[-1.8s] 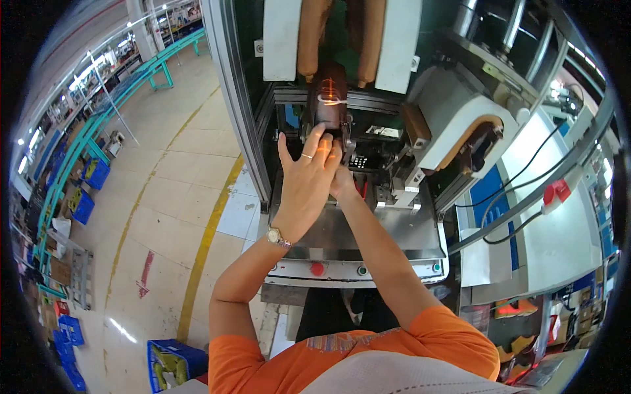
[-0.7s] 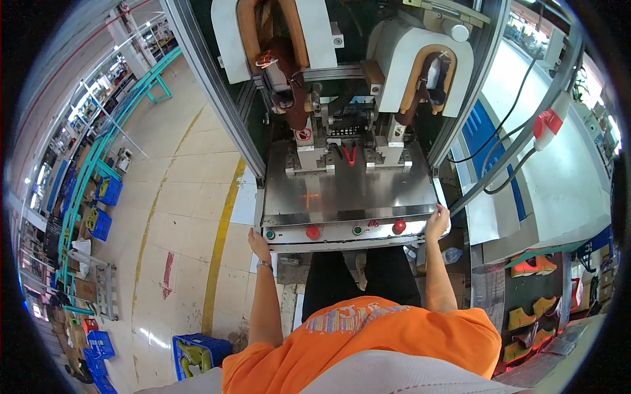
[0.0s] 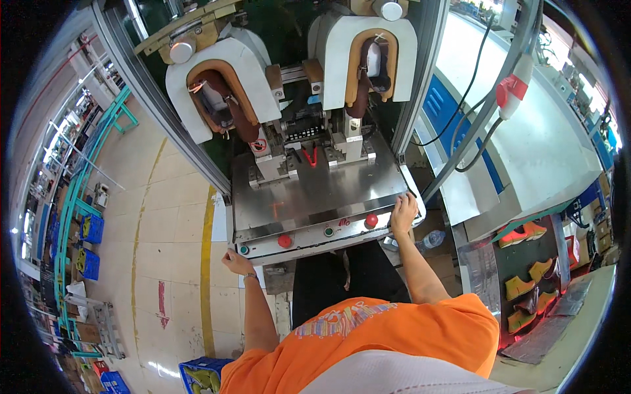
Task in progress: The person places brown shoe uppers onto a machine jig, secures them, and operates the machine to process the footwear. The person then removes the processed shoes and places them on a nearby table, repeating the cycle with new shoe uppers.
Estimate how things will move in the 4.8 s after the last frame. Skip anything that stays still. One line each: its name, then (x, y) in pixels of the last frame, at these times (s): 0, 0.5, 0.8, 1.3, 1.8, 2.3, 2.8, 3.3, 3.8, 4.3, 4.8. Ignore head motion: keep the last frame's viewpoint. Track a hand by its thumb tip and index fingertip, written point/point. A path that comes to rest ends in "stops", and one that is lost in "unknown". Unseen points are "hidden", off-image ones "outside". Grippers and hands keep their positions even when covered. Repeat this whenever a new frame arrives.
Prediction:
brown leather shoe upper: (371, 74) (371, 74) (371, 74) (371, 74) (371, 74) (375, 88) (392, 177) (447, 292) (540, 240) stops
left hand: (228, 250)/(229, 253) (227, 250)/(228, 254) (227, 250)/(227, 254) (225, 251)/(226, 253) (225, 220)/(236, 210) (364, 200)/(361, 184) (428, 218)/(422, 199) (432, 273)/(427, 278) (371, 239)/(377, 239) (382, 243)/(384, 241) (438, 247)/(442, 239)
right hand: (398, 201)/(401, 197) (399, 201)/(402, 198) (397, 202)/(400, 200) (400, 202)/(401, 199) (438, 131)/(439, 126) (409, 96)/(407, 79) (460, 234)/(501, 181) (476, 285)/(476, 283) (532, 242)/(532, 241) (448, 292)/(465, 285) (478, 286)/(482, 284)

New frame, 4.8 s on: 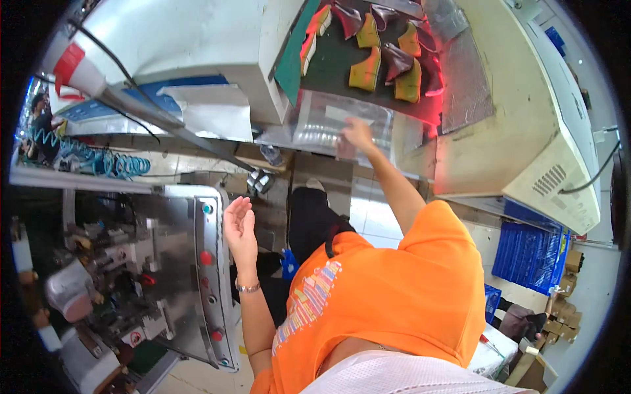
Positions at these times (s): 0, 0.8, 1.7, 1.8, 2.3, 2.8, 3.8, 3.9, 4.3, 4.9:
brown leather shoe upper: outside outside outside outside outside outside outside outside (111, 393) (192, 313)
brown leather shoe upper: (384, 16) (384, 16) (393, 59) (391, 61) (406, 44) outside (171, 252) stops
left hand: (249, 212)/(243, 199) (265, 54)/(244, 30) (275, 53)/(251, 27) (276, 55)/(254, 25) (253, 129)/(236, 103) (234, 278)/(229, 268) outside outside unknown
right hand: (346, 128)/(346, 121) (378, 33)/(383, 32) (407, 89)/(413, 92) (395, 87)/(403, 90) (424, 60)/(431, 58) (441, 4)/(443, 2) (189, 219)/(174, 206) (197, 208)/(169, 191) (181, 222)/(163, 219) (231, 359)/(165, 270)

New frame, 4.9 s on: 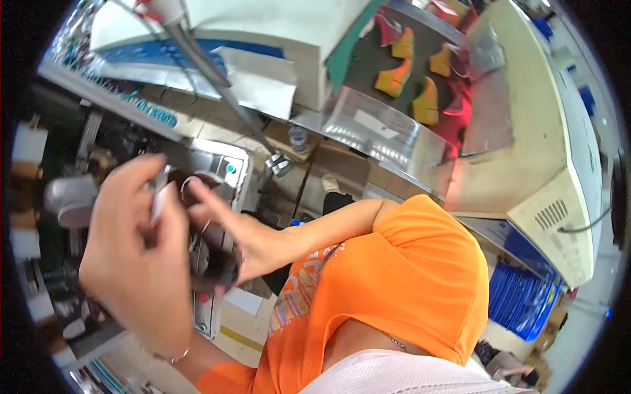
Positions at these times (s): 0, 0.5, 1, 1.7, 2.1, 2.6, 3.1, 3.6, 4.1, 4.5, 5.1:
brown leather shoe upper: (202, 241) (401, 55) (376, 65) stops
brown leather shoe upper: (187, 195) (187, 195) (187, 195) (187, 195) (187, 195) (187, 195) (187, 195) (187, 195) (182, 198) (181, 216) (160, 245)
left hand: (157, 190)/(150, 159) (336, 17)/outside (274, 201)/(275, 185) (255, 250)/(252, 246) (233, 312)/(227, 311) (196, 320)/(198, 318) (197, 322)/(202, 319) (198, 322)/(204, 321) (189, 323)/(188, 325) (164, 259)/(168, 240) (121, 272)/(136, 263)
right hand: (228, 296)/(201, 182) (431, 53)/(437, 49) (424, 109)/(445, 108) (435, 88)/(445, 84) (244, 139)/(242, 128) (239, 129)/(248, 132) (245, 135)/(250, 136) (246, 134)/(254, 136) (189, 190)/(175, 194) (157, 229)/(152, 230) (142, 200)/(134, 199)

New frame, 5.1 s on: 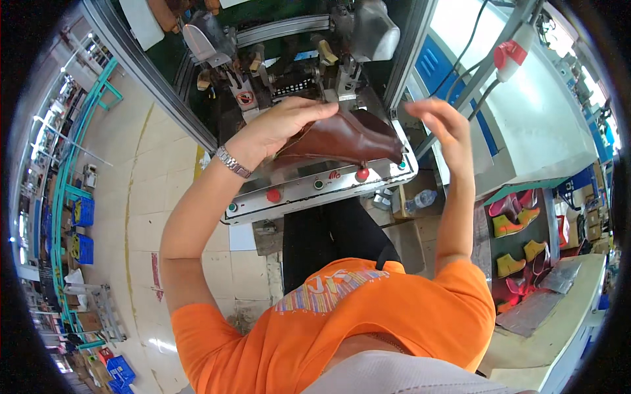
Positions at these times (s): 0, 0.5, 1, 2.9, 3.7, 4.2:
brown leather shoe upper: (337, 138) (374, 177) (360, 43) (365, 40) stops
left hand: (335, 108)/(340, 121) (356, 153)/(357, 154) (338, 12)/(329, 9) (389, 114)/(392, 79) (375, 105)/(393, 78) (380, 103)/(391, 81)
right hand: (425, 116)/(415, 106) (408, 147)/(400, 143) (387, 7)/(382, 5) (367, 88)/(357, 86) (362, 83)/(353, 79) (360, 86)/(352, 82)

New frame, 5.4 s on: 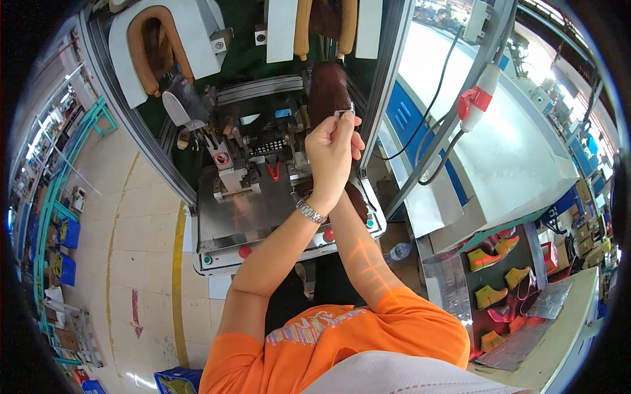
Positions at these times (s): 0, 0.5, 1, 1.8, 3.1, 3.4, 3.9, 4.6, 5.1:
brown leather shoe upper: (355, 202) (355, 202) (355, 202) (355, 202) (355, 202) (355, 202) (312, 213) (186, 233) (167, 124)
left hand: (351, 113)/(361, 125) (353, 113)/(360, 127) (350, 116)/(357, 128) (350, 103)/(365, 117) (319, 64)/(336, 77) (240, 202)/(249, 204) (265, 257)/(269, 255) (216, 197)/(222, 180) (162, 106)/(171, 99)
right hand: (320, 154)/(317, 149) (316, 159)/(314, 153) (358, 164)/(364, 157) (381, 214)/(387, 214) (384, 213)/(387, 211) (375, 229)/(376, 223) (341, 192)/(347, 185) (279, 190)/(282, 183) (210, 87)/(203, 87)

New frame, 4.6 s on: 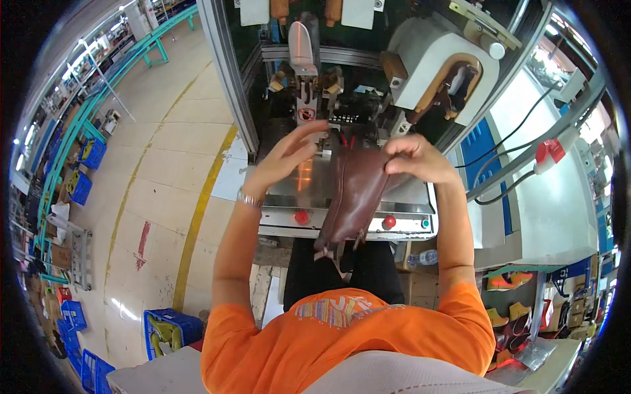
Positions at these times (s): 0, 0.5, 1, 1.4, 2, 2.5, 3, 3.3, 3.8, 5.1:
brown leather shoe upper: (355, 195) (302, 56) (307, 49) (303, 62) (315, 49) (311, 53) (320, 59) (319, 58) (317, 56) (250, 36)
left hand: (315, 153)/(324, 137) (276, 36)/(286, 33) (281, 27)/(283, 21) (277, 55)/(272, 41) (307, 91)/(312, 85) (307, 96)/(312, 83) (318, 107)/(320, 84) (316, 113)/(318, 85) (314, 105)/(318, 84) (236, 211)/(231, 211)
right hand: (387, 169)/(389, 163) (339, 38)/(330, 35) (334, 25)/(333, 22) (342, 80)/(346, 80) (327, 97)/(315, 98) (321, 99)/(311, 98) (328, 101)/(318, 93) (316, 105)/(318, 96) (320, 105)/(314, 100) (413, 246)/(413, 244)

